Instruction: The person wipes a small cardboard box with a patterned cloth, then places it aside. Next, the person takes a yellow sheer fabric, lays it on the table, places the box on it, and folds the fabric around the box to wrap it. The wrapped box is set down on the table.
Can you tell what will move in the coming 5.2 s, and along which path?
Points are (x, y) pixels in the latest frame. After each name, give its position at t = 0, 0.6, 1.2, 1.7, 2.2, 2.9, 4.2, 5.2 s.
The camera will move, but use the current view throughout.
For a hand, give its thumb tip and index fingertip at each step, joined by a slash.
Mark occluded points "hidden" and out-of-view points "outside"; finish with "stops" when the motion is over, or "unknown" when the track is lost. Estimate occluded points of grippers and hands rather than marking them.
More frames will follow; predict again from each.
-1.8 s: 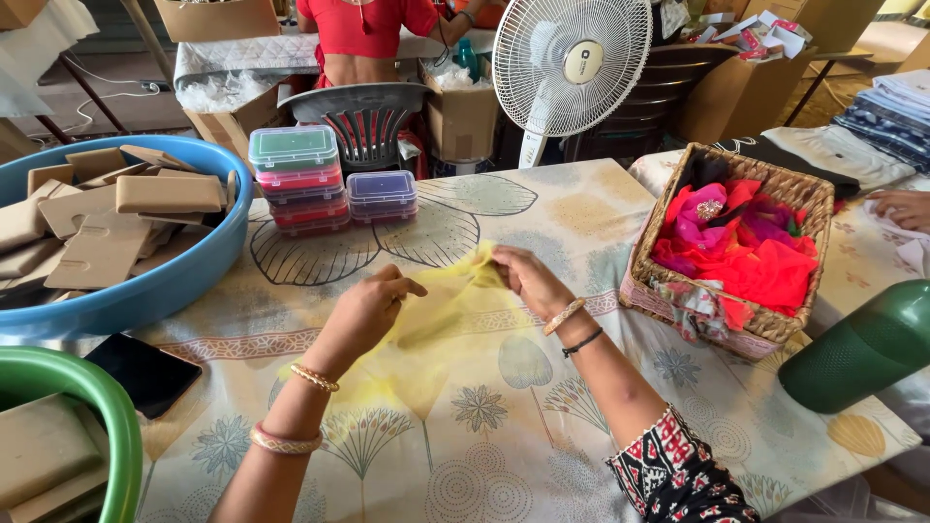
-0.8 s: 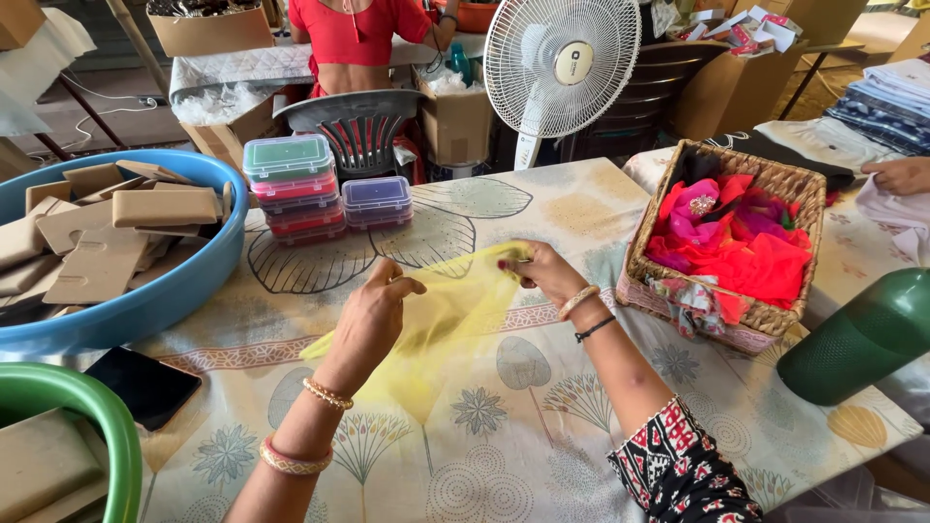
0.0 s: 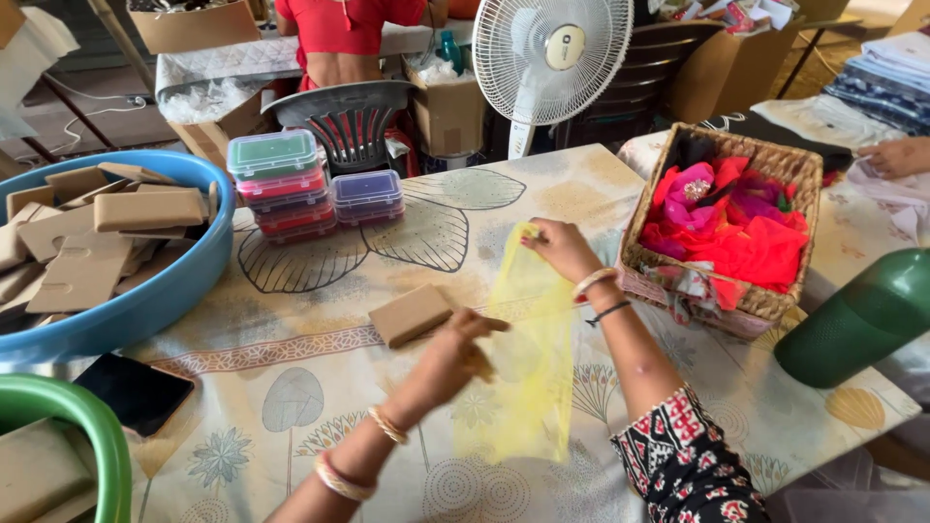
yellow sheer fabric: (523, 356) (438, 297) (462, 354) (462, 356) (467, 369) (467, 380) (464, 396) (456, 373)
left hand: (485, 362)/(509, 331) (419, 305)/(449, 286) (529, 430)/(554, 411) (527, 436)/(551, 417) (514, 377)/(529, 356) (525, 392)/(512, 341) (514, 386)/(499, 352) (514, 393)/(496, 349)
right hand: (519, 242)/(525, 237) (480, 249)/(477, 248) (486, 273)/(477, 276) (475, 289)/(475, 267) (474, 280)/(472, 265) (454, 310)/(470, 322) (464, 358)/(465, 367) (452, 325)/(457, 299)

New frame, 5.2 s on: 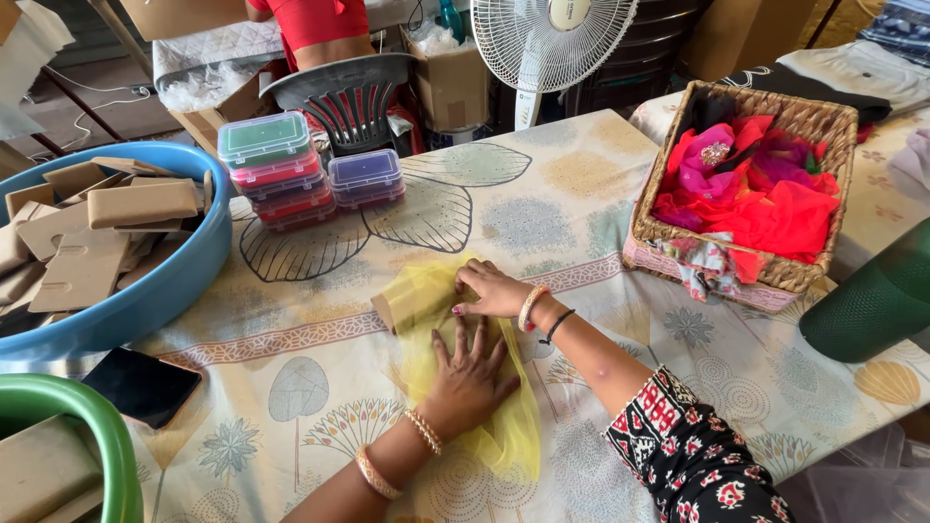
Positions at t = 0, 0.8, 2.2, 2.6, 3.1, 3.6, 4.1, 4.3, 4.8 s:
yellow sheer fabric: (462, 363) (451, 369) (448, 367) (447, 374) (450, 371) (451, 379) (476, 380) (468, 381) (469, 378)
small brown cardboard box: (411, 301) (410, 304) (319, 288) (458, 327) (457, 337) (455, 343) (454, 346) (454, 346) (452, 338)
left hand: (520, 382)/(501, 339) (393, 335)/(378, 307) (313, 328)/(297, 264) (440, 359)/(437, 302) (441, 375)/(435, 320) (447, 375)/(437, 323) (446, 375)/(436, 321) (449, 377)/(436, 323) (419, 321)/(404, 286)
right hand: (457, 315)/(462, 288) (468, 351)/(460, 288) (479, 356)/(451, 292) (481, 323)/(448, 288) (509, 325)/(479, 288) (501, 363)/(477, 331) (538, 319)/(537, 329) (485, 313)/(483, 298) (505, 290)/(499, 284)

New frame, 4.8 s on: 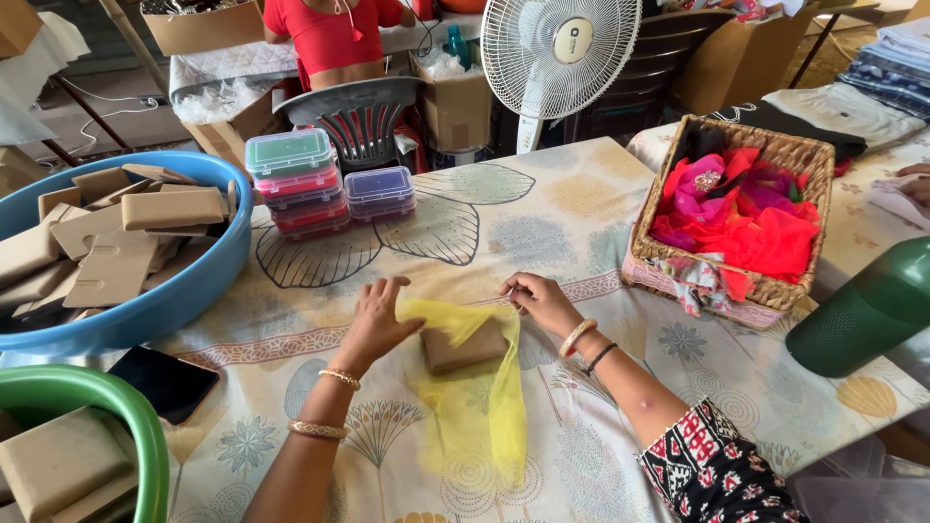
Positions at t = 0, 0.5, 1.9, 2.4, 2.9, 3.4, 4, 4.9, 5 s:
left hand: (426, 324)/(412, 290) (445, 317)/(430, 308) (459, 388)/(465, 377) (397, 349)/(409, 312) (393, 315)/(397, 311) (469, 357)/(464, 349) (413, 330)/(393, 286) (411, 316)/(405, 316) (409, 312)/(402, 313)
right hand: (508, 297)/(502, 291) (503, 302)/(500, 297) (478, 354)/(474, 332) (489, 366)/(470, 333) (500, 295)/(502, 294) (511, 285)/(504, 288) (496, 307)/(486, 288) (508, 301)/(493, 275) (508, 303)/(494, 274)

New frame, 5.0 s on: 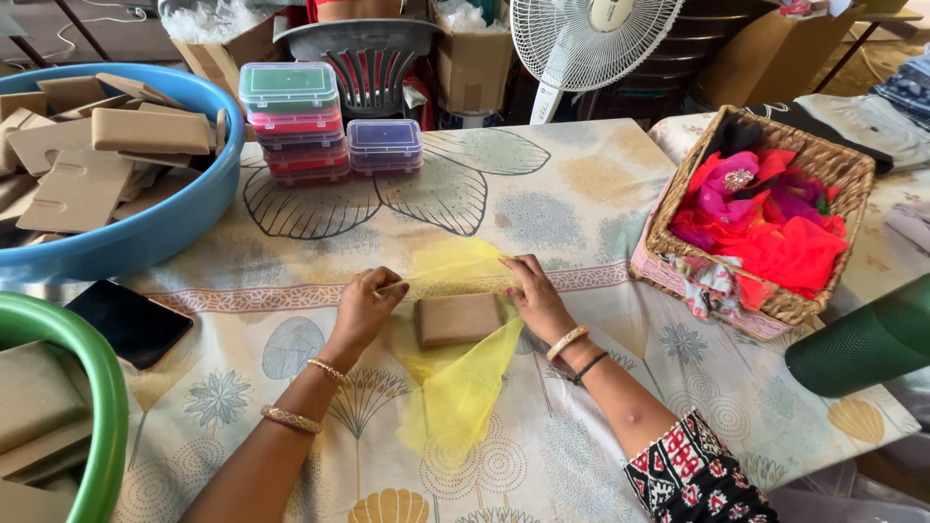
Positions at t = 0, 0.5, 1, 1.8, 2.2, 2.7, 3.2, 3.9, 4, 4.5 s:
left hand: (406, 288)/(399, 288) (430, 286)/(426, 280) (417, 265)/(418, 256) (401, 265)/(399, 244) (406, 259)/(402, 247) (433, 289)/(429, 281) (443, 347)/(429, 298) (456, 343)/(445, 296) (461, 341)/(449, 289) (428, 298)/(424, 248)
right hand: (510, 291)/(501, 260) (505, 295)/(497, 255) (504, 288)/(492, 276) (505, 277)/(507, 265) (443, 345)/(439, 293) (475, 338)/(472, 286) (499, 340)/(494, 279) (500, 342)/(489, 280) (499, 322)/(491, 281) (495, 323)/(492, 301)

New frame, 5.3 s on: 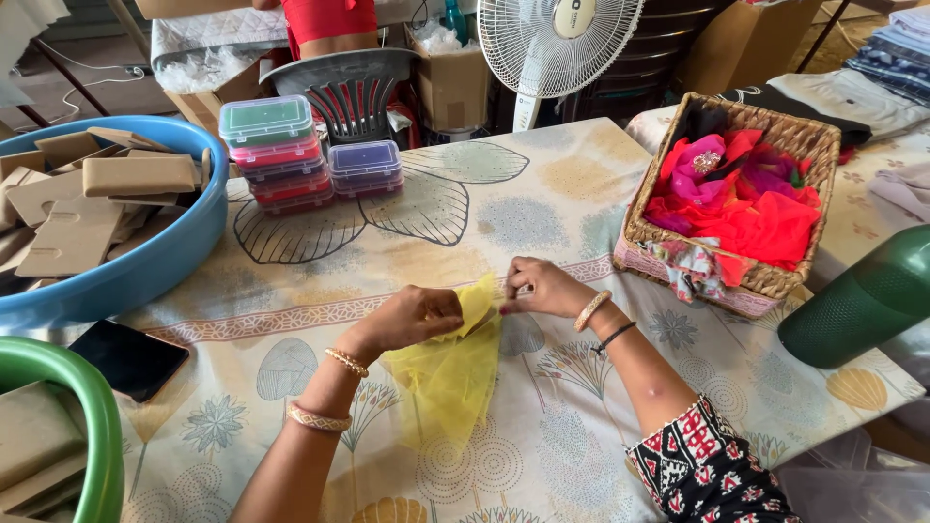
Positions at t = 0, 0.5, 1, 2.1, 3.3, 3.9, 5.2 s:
left hand: (457, 322)/(456, 319) (454, 339)/(473, 300) (466, 316)/(464, 306) (500, 361)/(495, 358) (492, 345)/(508, 345) (473, 333)/(479, 295) (474, 335)/(470, 296)
right hand: (500, 318)/(512, 305) (528, 323)/(528, 314) (517, 342)/(504, 331) (486, 292)/(496, 287) (481, 321)/(477, 306) (499, 321)/(493, 304) (518, 356)/(510, 333)

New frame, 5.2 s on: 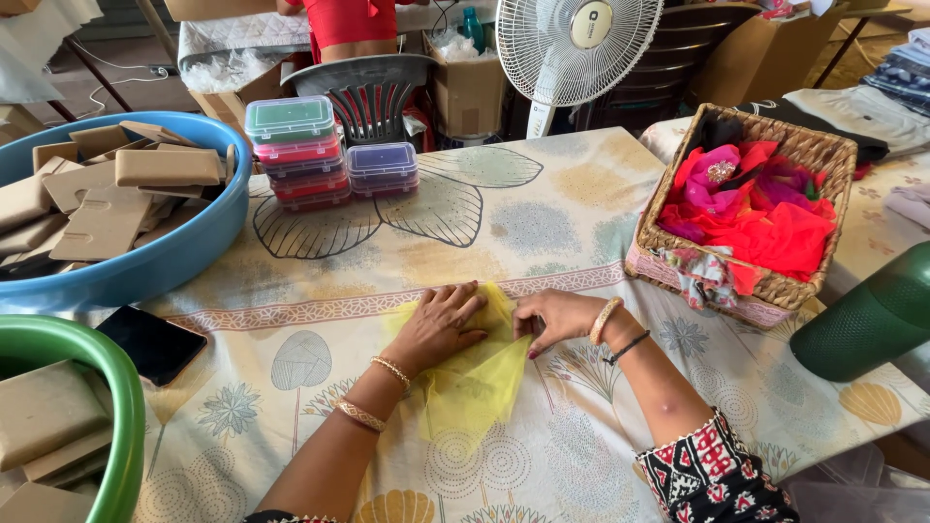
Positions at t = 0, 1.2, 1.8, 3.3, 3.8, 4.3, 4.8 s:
yellow sheer fabric: (468, 370) (467, 367) (467, 365) (452, 351) (451, 338) (441, 333) (445, 316)
left hand: (486, 336)/(483, 297) (484, 334)/(496, 299) (487, 332)/(495, 298) (463, 329)/(480, 294) (448, 300)/(464, 289) (482, 352)/(478, 292) (402, 266)/(414, 249)
right hand: (529, 359)/(521, 335) (506, 301)/(515, 293) (533, 382)/(496, 340) (486, 315)/(494, 307) (485, 304)/(494, 291) (492, 299)/(495, 289) (484, 299)/(496, 287)

